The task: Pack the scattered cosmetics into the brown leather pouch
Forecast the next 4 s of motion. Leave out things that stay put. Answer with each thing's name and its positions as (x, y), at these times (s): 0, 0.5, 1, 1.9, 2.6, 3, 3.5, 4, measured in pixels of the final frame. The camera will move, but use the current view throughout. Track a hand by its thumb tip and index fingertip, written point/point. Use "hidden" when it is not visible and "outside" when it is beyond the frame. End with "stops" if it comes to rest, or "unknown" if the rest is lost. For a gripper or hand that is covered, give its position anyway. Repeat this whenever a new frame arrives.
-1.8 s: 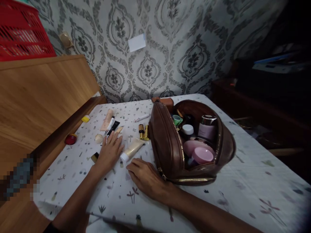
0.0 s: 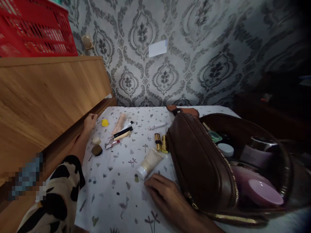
small jar with yellow lid: (105, 122) (114, 119) (129, 142) (134, 144) (154, 147) (183, 148) (287, 152) outside
left hand: (99, 117)/(96, 115) (117, 121)/(115, 117) (134, 145)/(131, 136) (142, 148)/(136, 139) (166, 150)/(157, 136) unknown
right hand: (149, 186)/(145, 193) (148, 189)/(146, 194) (148, 191)/(148, 194) (150, 197)/(147, 195) (149, 199)/(146, 193) outside/(191, 232) (297, 166)/(298, 149) outside

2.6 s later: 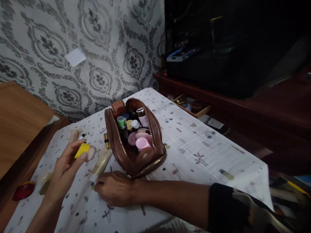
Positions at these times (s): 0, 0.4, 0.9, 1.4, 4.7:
small jar with yellow lid: (85, 152) (91, 143) (106, 122) (123, 105) hidden
right hand: (101, 196)/(99, 193) (70, 212)/(76, 206) (103, 130)/(105, 119) (115, 107)/(121, 104) unknown

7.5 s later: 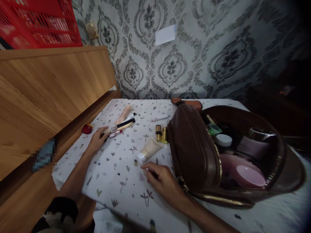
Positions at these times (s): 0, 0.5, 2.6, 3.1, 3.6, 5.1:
right hand: (145, 170)/(139, 172) (145, 171)/(139, 173) (146, 177)/(140, 170) (144, 178)/(139, 170) (142, 178)/(139, 173) (151, 176)/(144, 161)

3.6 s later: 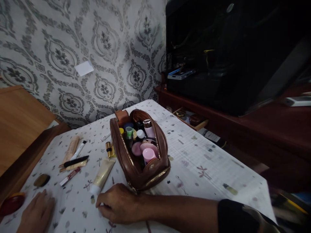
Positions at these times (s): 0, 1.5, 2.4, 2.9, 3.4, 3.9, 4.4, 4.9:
small cream-colored jar: hidden hidden (103, 192) (103, 193) (100, 199) (87, 223) (133, 142) (131, 119)
cream tube with white cap: (102, 175) (102, 175) (101, 171) (101, 168) (96, 169) (92, 169) (88, 170) (88, 170)
right hand: (98, 211)/(97, 208) (106, 202)/(96, 190) unknown

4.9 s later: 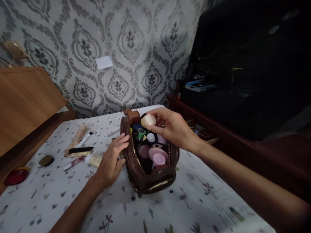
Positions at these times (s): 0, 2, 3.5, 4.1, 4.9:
left hand: (125, 159)/(130, 144) (127, 158)/(131, 143) (51, 157)/(47, 153) (56, 159)/(47, 156) (56, 160)/(58, 161)
right hand: (147, 126)/(145, 117) (124, 181)/(107, 179) (103, 188)/(98, 192) stops

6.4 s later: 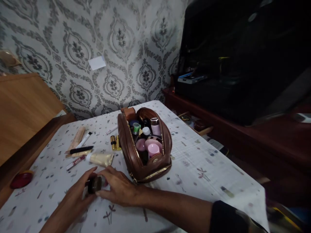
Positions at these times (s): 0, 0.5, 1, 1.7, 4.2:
dark jar with bronze lid: (94, 184) (102, 182) (96, 175) (147, 102) hidden
left hand: (94, 190)/(96, 168) (94, 180)/(98, 168) (84, 158)/(103, 155) (123, 138)/(129, 132) (108, 157)/(113, 154)
right hand: (95, 197)/(94, 176) (95, 196)/(95, 177) (86, 193)/(89, 167) (141, 107)/(142, 100) (132, 114)/(132, 114)

